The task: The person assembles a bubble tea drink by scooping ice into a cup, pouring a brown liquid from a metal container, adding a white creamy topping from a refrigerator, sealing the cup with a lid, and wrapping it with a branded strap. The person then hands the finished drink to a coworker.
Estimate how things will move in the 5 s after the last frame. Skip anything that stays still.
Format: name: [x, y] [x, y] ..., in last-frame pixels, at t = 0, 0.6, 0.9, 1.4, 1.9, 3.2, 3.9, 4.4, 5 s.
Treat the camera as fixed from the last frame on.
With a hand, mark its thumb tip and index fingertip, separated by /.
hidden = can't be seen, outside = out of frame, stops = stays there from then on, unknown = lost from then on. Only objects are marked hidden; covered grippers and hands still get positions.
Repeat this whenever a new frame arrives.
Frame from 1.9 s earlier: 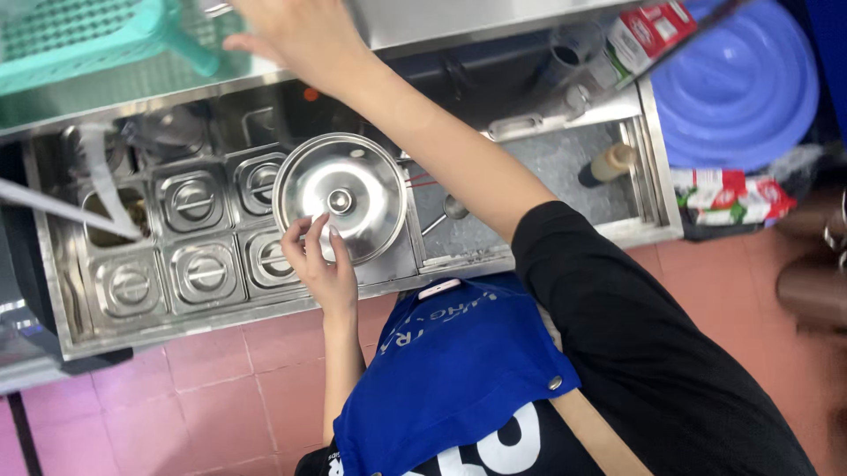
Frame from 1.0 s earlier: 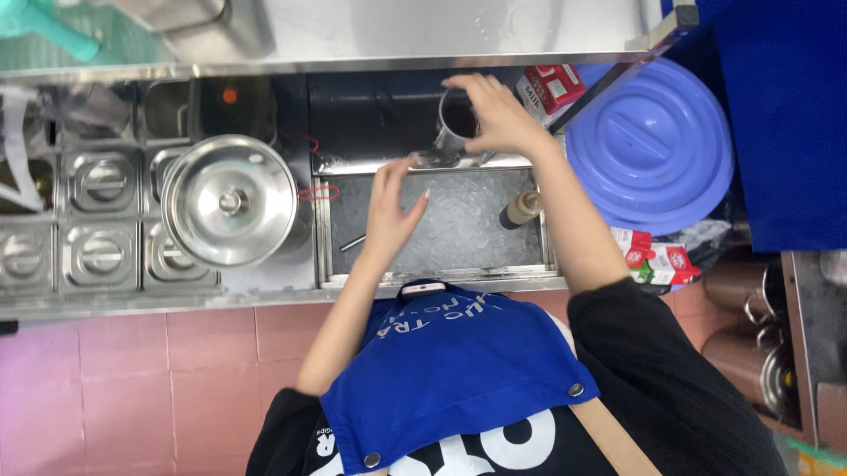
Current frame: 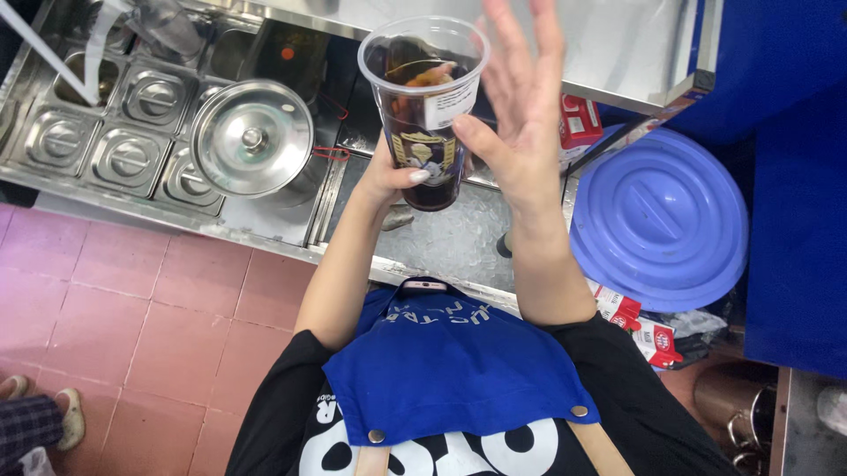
clear plastic cup of dark tea: [425, 114] [428, 129] [427, 131] [419, 130] [428, 180] [441, 112] stops
red-topped milk carton: [577, 128] [577, 128] [577, 128] [577, 128] [577, 128] [561, 147] [425, 127] [323, 137] [354, 299]
small clear measuring cup: [515, 165] [515, 165] [515, 165] [515, 165] [515, 165] [522, 168] [273, 108] [215, 48] hidden
left hand: [427, 176]/[447, 98] [406, 193]/[446, 96] [406, 193]/[444, 103] [399, 190]/[440, 120] [403, 228]/[397, 181] [527, 203]/[528, 146] [321, 158]/[294, 107] [259, 74]/[219, 33] [281, 95]/[261, 62]
right hand: [441, 138]/outside [433, 151]/[516, 40] [434, 147]/[515, 38] [434, 155]/[507, 56] [429, 205]/[454, 118] [550, 159]/[588, 145] [472, 167]/[499, 105] [359, 177]/[422, 128] [351, 323]/[423, 321]

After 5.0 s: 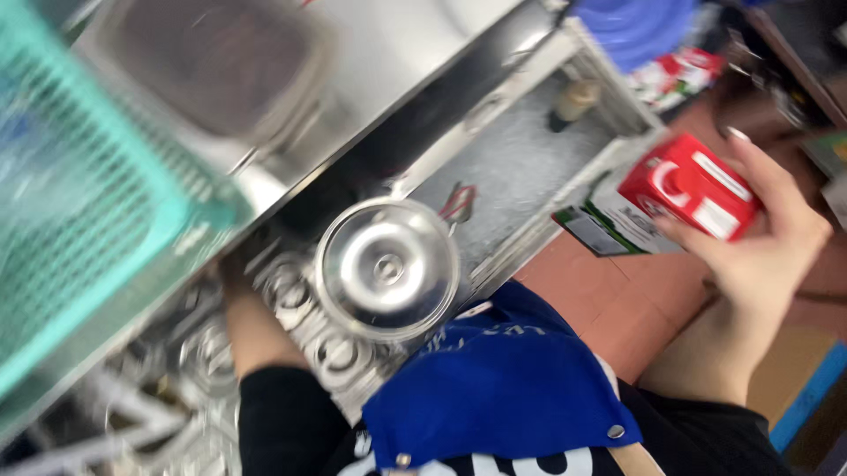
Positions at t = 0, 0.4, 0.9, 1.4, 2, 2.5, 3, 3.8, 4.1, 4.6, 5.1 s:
red-topped milk carton: [662, 198] [657, 161] [567, 107] [470, 184] [486, 189] [476, 187] [455, 216] [477, 231] [497, 217] [486, 210] [486, 219]
squeeze bottle of brown syrup: [572, 104] [572, 104] [572, 104] [572, 104] [557, 95] [532, 50] [473, 53] stops
metal ice scoop: [457, 205] [457, 205] [457, 205] [457, 205] [457, 205] [457, 205] [457, 205] [498, 163] [549, 87] [500, 153] [524, 129]
left hand: [251, 226]/[201, 225] [243, 230]/[173, 234] [448, 249]/[434, 230] [489, 189]/[432, 183] [507, 197]/[451, 175] [498, 193]/[441, 176] [484, 218]/[419, 210] [500, 241]/[447, 220] [519, 231]/[470, 206] [511, 216]/[454, 200] [510, 224]/[454, 209]
right hand: [658, 221]/[726, 147] [653, 162]/[714, 110] [547, 131]/[564, 84] [507, 158]/[505, 140] [534, 100]/[563, 72] [507, 67]/[524, 34] [462, 146]/[461, 157] [478, 179]/[488, 178] [526, 126]/[539, 96] [501, 166]/[493, 149] [516, 167]/[519, 141]

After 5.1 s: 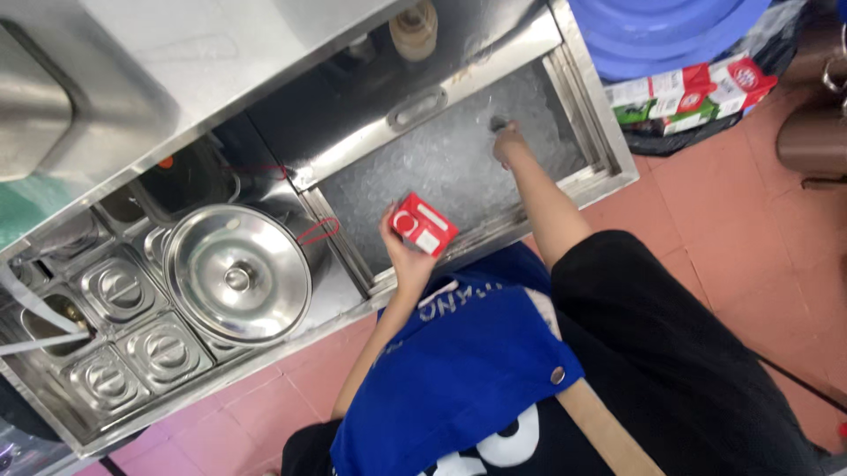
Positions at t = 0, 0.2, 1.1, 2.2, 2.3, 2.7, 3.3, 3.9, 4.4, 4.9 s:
red-topped milk carton: [422, 225] [420, 218] [420, 211] [412, 208] [431, 196] [507, 125] [519, 101] stops
squeeze bottle of brown syrup: [413, 30] [413, 30] [413, 30] [413, 30] [413, 30] [413, 30] [413, 30] [413, 30] [414, 40] [535, 151]
metal ice scoop: [500, 127] [476, 158] [480, 153] [420, 169] [420, 169] [420, 169] [411, 185] [417, 159] [503, 172] [490, 201]
left hand: [452, 234]/[389, 204] [450, 225]/[387, 194] [451, 226]/[385, 192] [440, 225]/[379, 186] [453, 218]/[403, 174] [507, 167]/[479, 112] [445, 211]/[428, 215] [434, 198]/[430, 189] [453, 30]/[375, 15] [539, 172]/[540, 126]
right hand: [503, 154]/[520, 122] [492, 162]/[502, 124] [482, 162]/[485, 138] [446, 241]/[436, 178] [458, 236]/[464, 160] [501, 149]/[541, 88] [517, 114]/[526, 79] [442, 187]/[441, 172] [507, 193]/[510, 176] [512, 215]/[513, 205]

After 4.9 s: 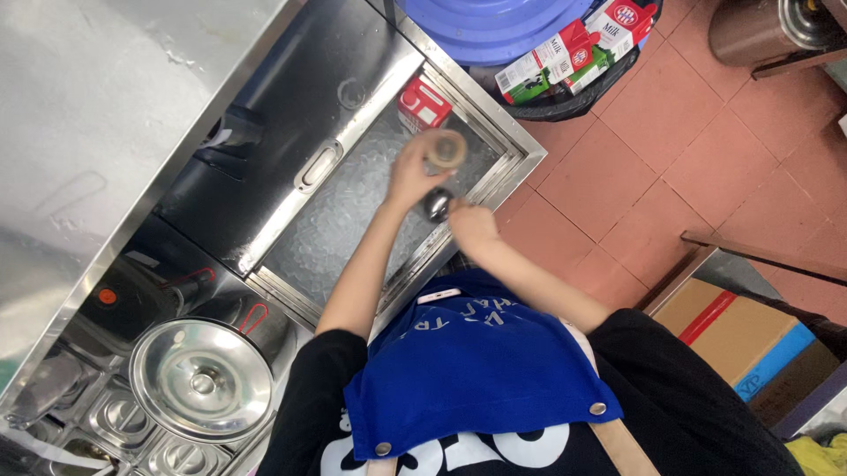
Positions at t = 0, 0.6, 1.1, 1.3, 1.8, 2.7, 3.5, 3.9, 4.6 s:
metal ice scoop: [439, 205] [434, 210] [394, 187] [372, 197] [372, 197] hidden hidden hidden hidden
left hand: [457, 168]/[439, 127] [445, 154]/[438, 151] [363, 244]/[348, 230] [349, 240]/[338, 227] [373, 217]/[373, 208] [774, 175]/[786, 166] outside outside outside
right hand: [460, 212]/[458, 202] [450, 210]/[449, 204] [420, 194]/[401, 175] [400, 213]/[377, 193] [439, 243]/[444, 203] [755, 305]/[798, 299] outside outside outside

